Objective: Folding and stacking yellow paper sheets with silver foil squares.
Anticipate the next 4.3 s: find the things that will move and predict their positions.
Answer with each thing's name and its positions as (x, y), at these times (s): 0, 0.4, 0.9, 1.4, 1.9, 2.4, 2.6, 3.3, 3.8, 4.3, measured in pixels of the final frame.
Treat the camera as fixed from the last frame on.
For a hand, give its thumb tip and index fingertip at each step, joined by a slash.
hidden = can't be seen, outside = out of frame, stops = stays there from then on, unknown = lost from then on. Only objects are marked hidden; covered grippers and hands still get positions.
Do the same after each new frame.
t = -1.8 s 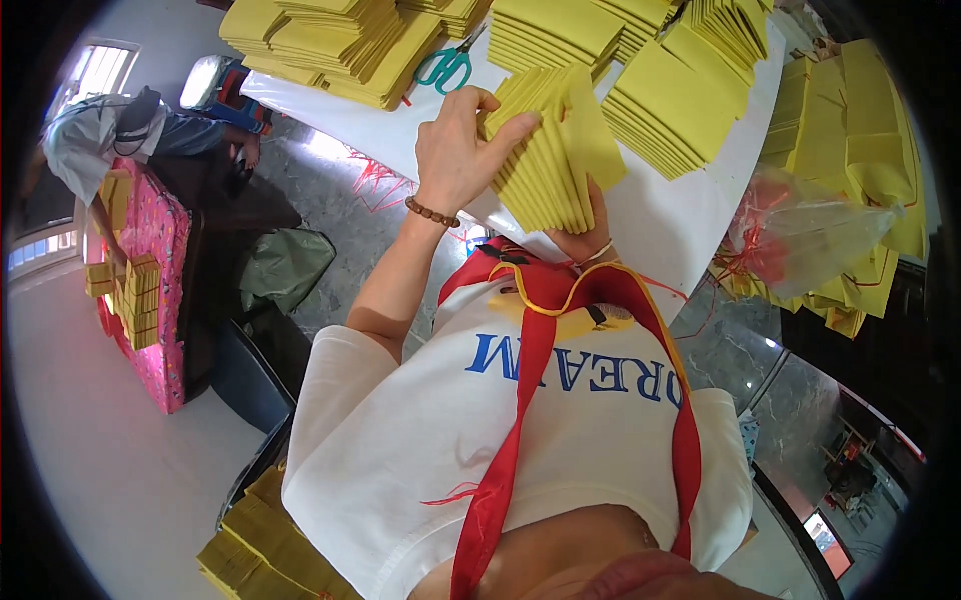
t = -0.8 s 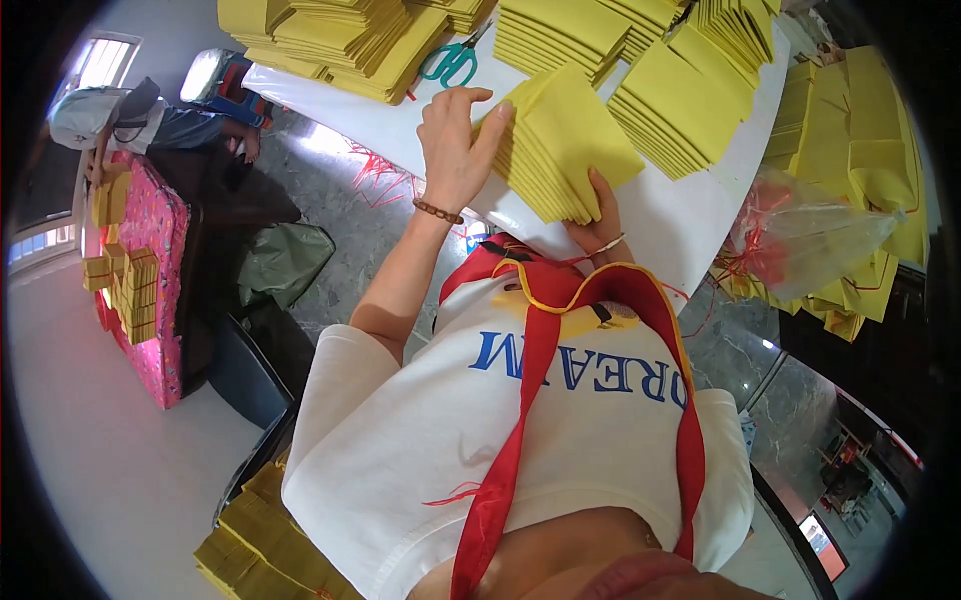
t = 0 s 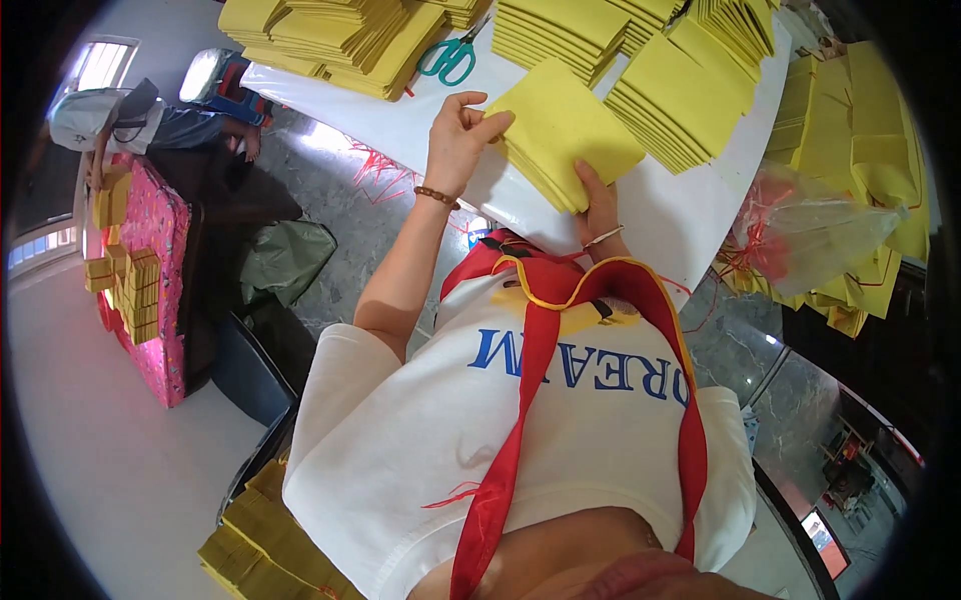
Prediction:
thick stack of folded yellow paper: (563, 132) (562, 132) (561, 145) (576, 138) (579, 134) (583, 134) (576, 132) (572, 140) stops
few folded yellow paper sheets: hidden hidden (548, 103) (420, 68) (502, 99) hidden hidden hidden hidden hidden
left hand: (510, 116)/(486, 101) (508, 105)/(491, 99) (492, 93)/(473, 75) (374, 102)/(362, 86) (494, 136)/(484, 103) (504, 137)/(505, 102) (487, 144)/(497, 109) (514, 140)/(536, 128) (524, 146)/(553, 131) (531, 118)/(559, 104)
right hand: (579, 162)/(583, 145) (574, 162)/(583, 144) (597, 150)/(584, 140) (636, 189)/(610, 161) (644, 175)/(607, 149) (641, 177)/(608, 152) (625, 161)/(604, 150) (607, 150)/(592, 144) (619, 140)/(608, 137) (660, 164)/(636, 157)

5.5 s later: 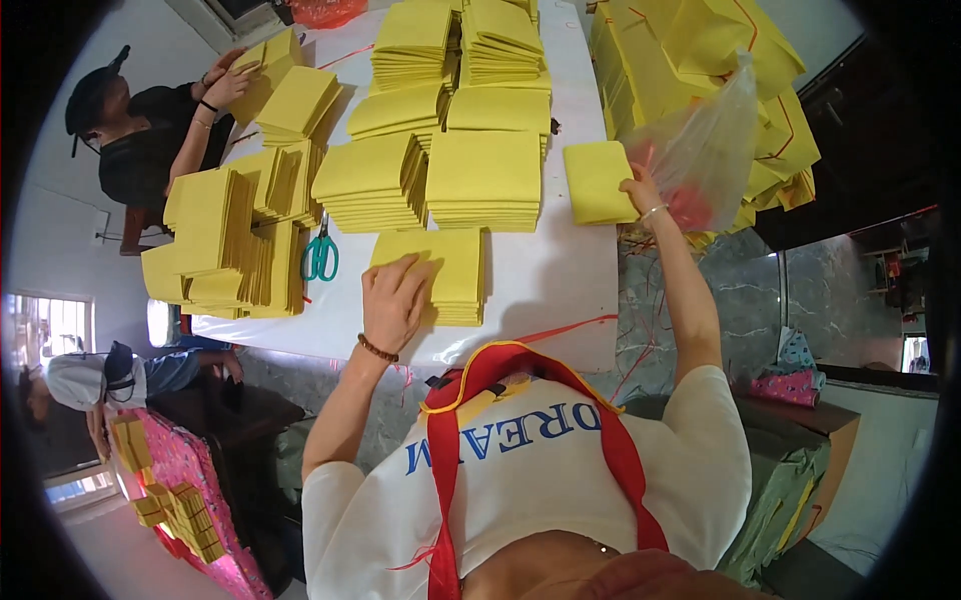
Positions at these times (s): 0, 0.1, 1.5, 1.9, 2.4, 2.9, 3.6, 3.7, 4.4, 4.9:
thick stack of folded yellow paper: (431, 274) (433, 277) (436, 277) (441, 281) (449, 270) (457, 280) stops
thin stack of folded yellow paper: (599, 183) (593, 177) (582, 171) stops
left hand: (422, 287)/(428, 265) (417, 294)/(422, 274) (401, 275)/(406, 278) (406, 286)/(390, 283) (421, 311)/(360, 246) (439, 321)/(398, 253) (434, 319)/(418, 273) (434, 319)/(418, 273) (432, 319)/(421, 276) (441, 312)/(414, 264)
right hand: (618, 189)/(624, 167) (610, 175)/(615, 158) (466, 295)/(475, 258) (475, 302)/(480, 262) (484, 308)/(515, 224) (481, 320)/(515, 234) (503, 298)/(491, 245) (503, 293)/(492, 242) (471, 279)/(484, 241) (457, 270)/(450, 215)

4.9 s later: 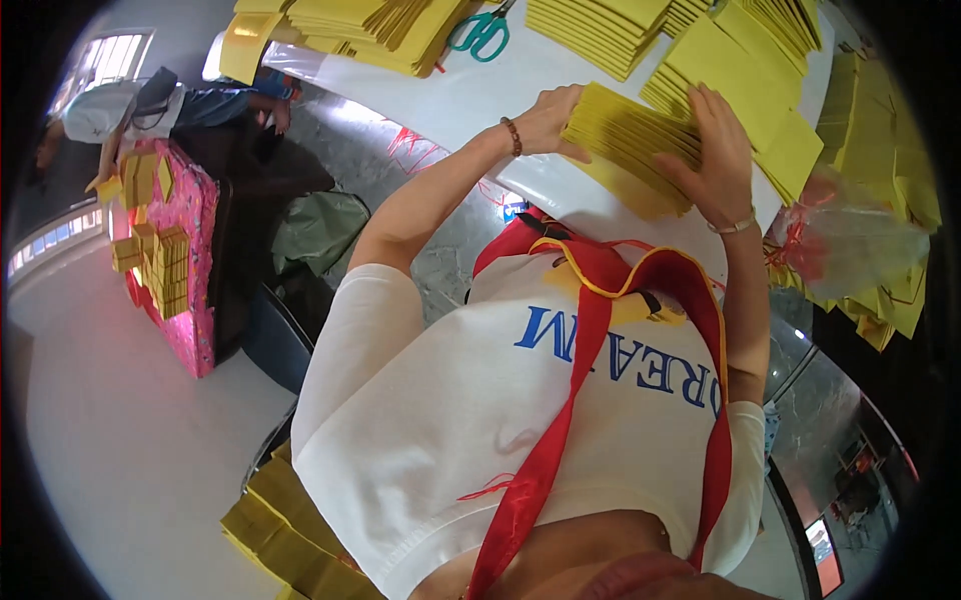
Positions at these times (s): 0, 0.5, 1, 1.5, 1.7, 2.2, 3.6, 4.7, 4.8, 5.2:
thick stack of folded yellow paper: (634, 147) (615, 132) (641, 112) (635, 129) (634, 133) (634, 151) (587, 133) (592, 149) (587, 148) (571, 109)
left hand: (585, 161)/(588, 99) (592, 155)/(594, 99) (582, 158)/(570, 36) (604, 186)/(586, 75) (610, 173)/(602, 91) (586, 203)/(598, 86) (608, 115)/(613, 75) (575, 150)/(599, 57) (574, 148)/(585, 54) (548, 108)/(551, 77)
right hand: (663, 142)/(695, 91) (628, 169)/(628, 95) (639, 158)/(674, 107) (619, 189)/(655, 131) (618, 190)/(650, 134) (627, 173)/(636, 148) (608, 189)/(655, 122) (637, 165)/(646, 111) (652, 161)/(646, 110) (643, 127)/(643, 104)

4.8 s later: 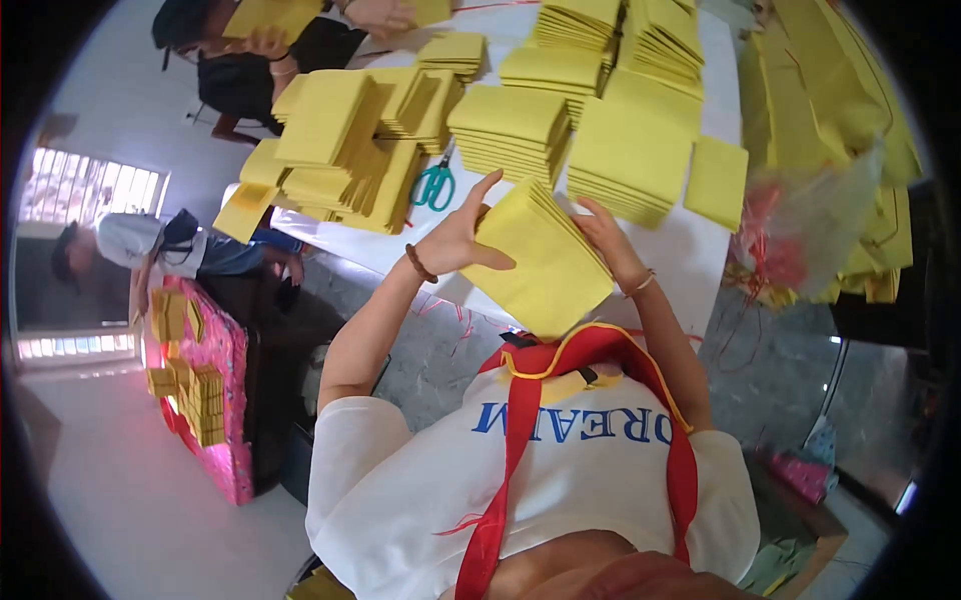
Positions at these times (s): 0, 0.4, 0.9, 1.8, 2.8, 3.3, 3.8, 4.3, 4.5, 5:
thick stack of folded yellow paper: (538, 258) (517, 227) (535, 224) (513, 207) (522, 215) (511, 213) stops
medium stack of folded yellow paper: (326, 118) (326, 118) (326, 118) (326, 118) (326, 118) (326, 118) (345, 112) (334, 119) (354, 108) (326, 121)
left hand: (508, 265)/(501, 183) (492, 235)/(493, 206) (506, 251)/(510, 214) (479, 198)/(469, 195) (488, 202)/(482, 200) (466, 190)/(447, 163) (332, 98)/(330, 103) (320, 119)/(327, 122) (337, 103)/(346, 106) (300, 123)/(302, 98)
right hand: (581, 250)/(573, 207) (572, 223)/(573, 201) (566, 260)/(614, 191) (544, 204)/(546, 203) (557, 210)/(589, 197) (536, 261)/(535, 242) (543, 251)/(542, 243) (540, 254)/(537, 245) (553, 248)/(550, 239) (536, 252)/(534, 240)

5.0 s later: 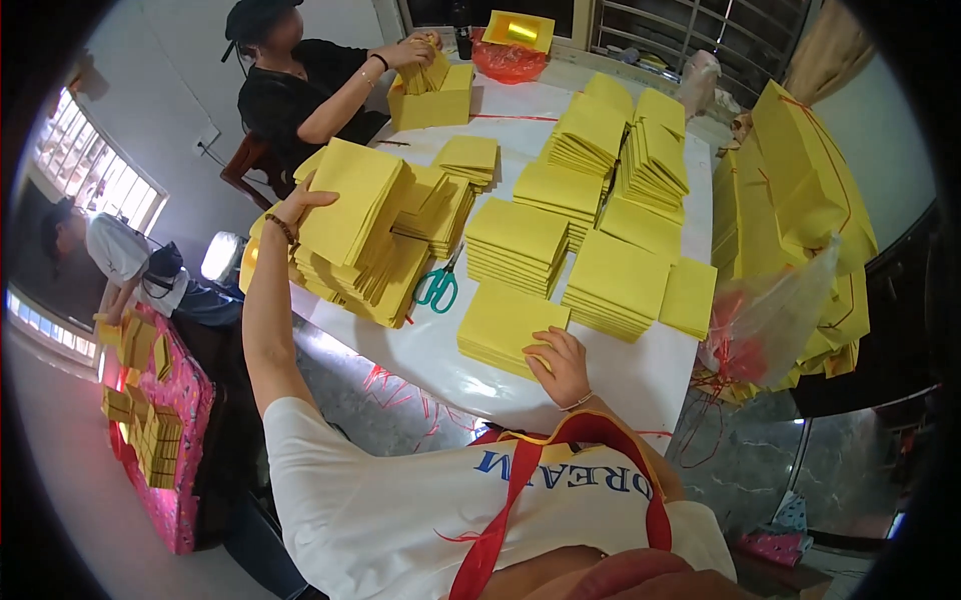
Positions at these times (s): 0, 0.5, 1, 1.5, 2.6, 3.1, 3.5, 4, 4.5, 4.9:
medium stack of folded yellow paper: (354, 202) (522, 281) (651, 361) (636, 363) (667, 367) (648, 380) (640, 378) (629, 351) (512, 287) (531, 292)
left hand: (335, 198)/(337, 172) (491, 282)/(506, 233) (614, 417)/(614, 316) (607, 412)/(607, 328) (644, 400)/(627, 350) (623, 396)/(621, 348) (615, 394)/(621, 350) (601, 385)/(586, 320) (482, 281)/(493, 285) (487, 302)/(491, 278)
right hand: (531, 362)/(530, 351) (577, 347)/(600, 283) (630, 400)/(650, 360) (617, 409)/(641, 369) (698, 401)/(685, 369) (656, 427)/(704, 368) (648, 405)/(662, 386) (659, 363)/(658, 342) (568, 289)/(551, 292) (579, 323)/(575, 294)

